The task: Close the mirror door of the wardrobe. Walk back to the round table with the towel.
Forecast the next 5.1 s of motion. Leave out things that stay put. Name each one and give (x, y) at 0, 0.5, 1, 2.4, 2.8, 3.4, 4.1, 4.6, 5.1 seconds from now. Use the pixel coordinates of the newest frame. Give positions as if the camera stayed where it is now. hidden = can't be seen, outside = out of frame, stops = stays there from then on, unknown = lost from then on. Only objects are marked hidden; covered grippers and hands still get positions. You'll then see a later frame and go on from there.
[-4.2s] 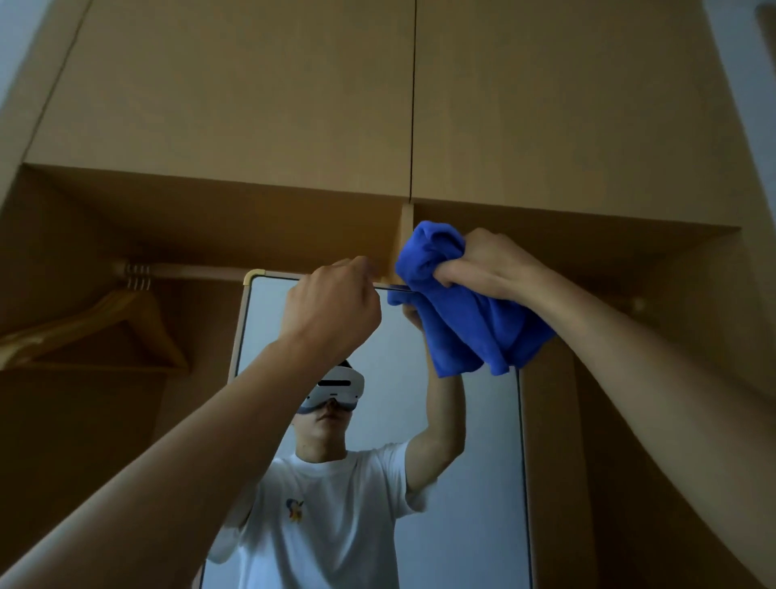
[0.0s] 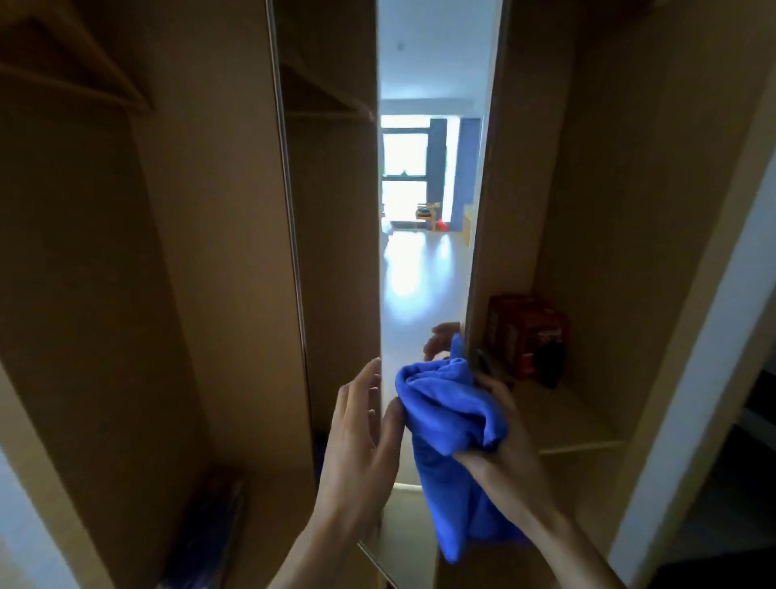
wardrobe mirror door: (382, 267) hidden hidden hidden hidden hidden (335, 291) stops

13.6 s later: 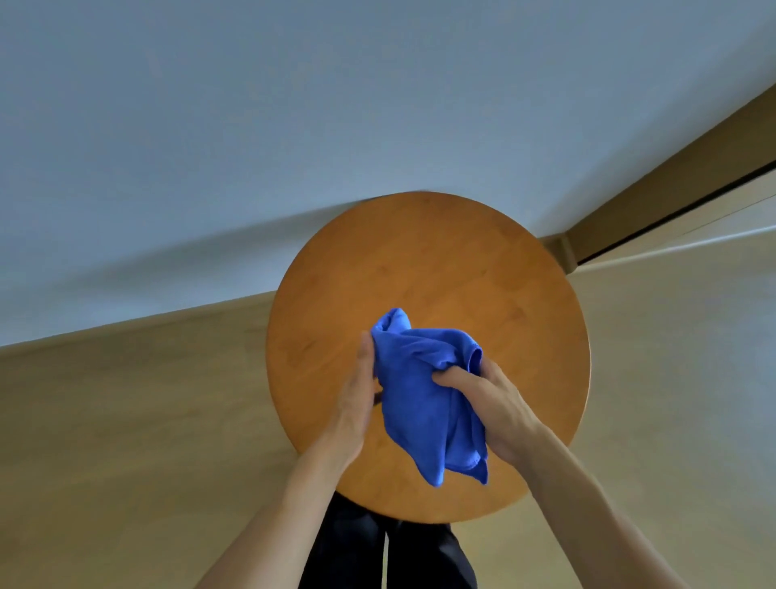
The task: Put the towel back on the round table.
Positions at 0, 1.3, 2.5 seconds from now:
blue towel: hidden (415, 359) (415, 342)

